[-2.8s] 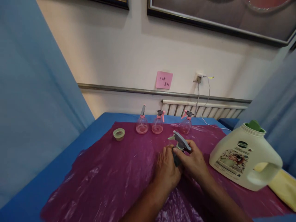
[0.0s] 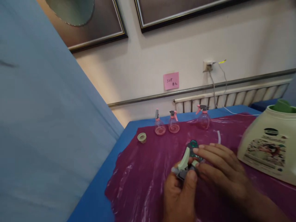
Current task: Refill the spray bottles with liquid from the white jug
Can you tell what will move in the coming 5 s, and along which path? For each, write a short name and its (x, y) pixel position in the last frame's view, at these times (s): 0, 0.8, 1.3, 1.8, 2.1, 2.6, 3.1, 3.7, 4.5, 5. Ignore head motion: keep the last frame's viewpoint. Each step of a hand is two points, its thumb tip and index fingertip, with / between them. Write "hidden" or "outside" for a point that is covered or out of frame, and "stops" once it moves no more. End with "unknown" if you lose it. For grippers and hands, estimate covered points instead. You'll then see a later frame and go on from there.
teal translucent spray bottle body: (194, 151) (194, 151) (194, 151) (192, 147) (181, 143) (170, 139) (170, 138) (170, 137) stops
grey and pale green spray head with tube: (186, 169) (155, 167) (145, 167) stops
white jug with green spout: (273, 145) (273, 145) (273, 145) (277, 138) (268, 136) (234, 139) (232, 142) (229, 144) stops
right hand: (204, 168)/(196, 168) outside outside outside outside/(293, 132) (251, 130)/(241, 124) (243, 130)/(235, 126) (235, 131)/(230, 129) (230, 130)/(227, 129) (228, 131)/(226, 129)

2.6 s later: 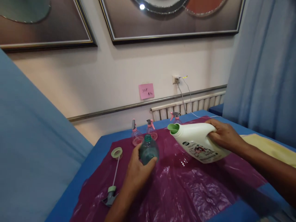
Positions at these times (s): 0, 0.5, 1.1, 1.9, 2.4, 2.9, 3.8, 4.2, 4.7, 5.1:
white jug with green spout: (201, 142) (201, 145) (198, 147) (198, 148) stops
left hand: (154, 157)/(144, 144) (151, 160)/(145, 142) (147, 159)/(145, 142) (142, 159)/(144, 140) (142, 159)/(145, 141) (140, 159)/(146, 141) (138, 158)/(146, 141) stops
right hand: (210, 132)/(204, 128) (206, 133)/(200, 130) (201, 135)/(198, 133) (198, 134)/(196, 134) (196, 135)/(195, 134) (196, 136)/(194, 135) stops

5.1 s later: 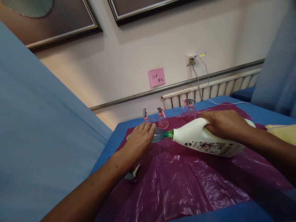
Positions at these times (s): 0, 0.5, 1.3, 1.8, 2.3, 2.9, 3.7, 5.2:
left hand: (147, 141)/(156, 127) (148, 139)/(156, 126) (147, 138)/(156, 125) (148, 136)/(157, 125) stops
right hand: (207, 124)/(205, 124) (207, 124)/(206, 124) (207, 125)/(206, 124) (208, 124)/(206, 124) (208, 124)/(205, 124) (207, 124)/(205, 125) (206, 125)/(203, 126) (203, 125)/(197, 124)

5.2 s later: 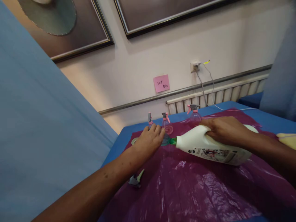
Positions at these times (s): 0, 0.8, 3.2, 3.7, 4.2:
teal translucent spray bottle body: (165, 140) (167, 139) (167, 130) (166, 136) (176, 147)
white jug with green spout: (214, 147) (214, 146) (217, 142) (221, 141) (242, 136)
left hand: (154, 140)/(163, 131) (157, 137)/(165, 131) (152, 134)/(165, 123) (164, 146)/(163, 128) (180, 155)/(171, 140)
right hand: (209, 131)/(202, 129) (208, 131)/(203, 130) (213, 128)/(211, 128) (221, 126)/(214, 123) (257, 125)/(249, 121)

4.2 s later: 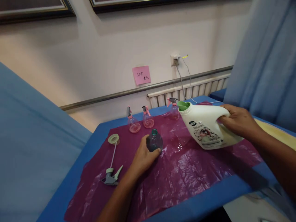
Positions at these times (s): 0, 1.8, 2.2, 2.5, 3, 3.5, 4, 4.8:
teal translucent spray bottle body: (154, 142) (157, 147) (159, 145) (159, 144) (163, 139) (162, 140) (161, 142) (161, 142)
grey and pale green spray head with tube: (111, 176) (111, 176) (110, 172) (108, 136) (137, 105) (141, 111) (152, 120) (151, 124)
white jug with green spout: (209, 126) (222, 122) stops
left hand: (159, 149)/(151, 136) (102, 184)/(115, 173) (104, 178)/(114, 172) (111, 148)/(111, 143) (134, 118)/(129, 115) (141, 122)/(136, 119) (154, 131)/(151, 128) (153, 134)/(151, 132)
right hand: (219, 117)/(214, 114) (184, 146)/(179, 132) (158, 154)/(157, 135) (159, 152)/(157, 134) (162, 148)/(161, 130) (162, 148)/(161, 130) (160, 150)/(158, 131) (160, 150)/(158, 132)

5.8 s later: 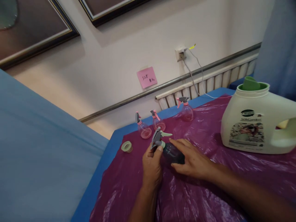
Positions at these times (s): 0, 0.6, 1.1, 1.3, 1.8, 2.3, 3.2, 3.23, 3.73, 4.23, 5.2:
teal translucent spray bottle body: (174, 154) (174, 155) (174, 156) (174, 156) (174, 155) (174, 155) (173, 156) (173, 156) (173, 159) (178, 136) (172, 122)
grey and pale green spray head with tube: (159, 139) (161, 138) (161, 140) (160, 142) (159, 143) (161, 141) (160, 138) (160, 138) (163, 143) (182, 112) (172, 108)
left hand: (162, 145)/(161, 140) (163, 145)/(161, 141) (163, 144)/(162, 139) (163, 144)/(161, 139) (165, 144)/(162, 141) (161, 144)/(164, 140) (163, 146)/(155, 139) (162, 146)/(155, 140) (163, 147)/(163, 144) (165, 148)/(167, 143) (171, 156)/(175, 159)
right hand: (175, 163)/(168, 142) (175, 164)/(167, 143) (174, 164)/(167, 140) (174, 165)/(168, 141) (174, 164)/(167, 140) (173, 164)/(166, 139) (173, 166)/(165, 142) (173, 166)/(165, 142) (172, 167)/(163, 144) (179, 142)/(179, 121) (173, 125)/(178, 117)

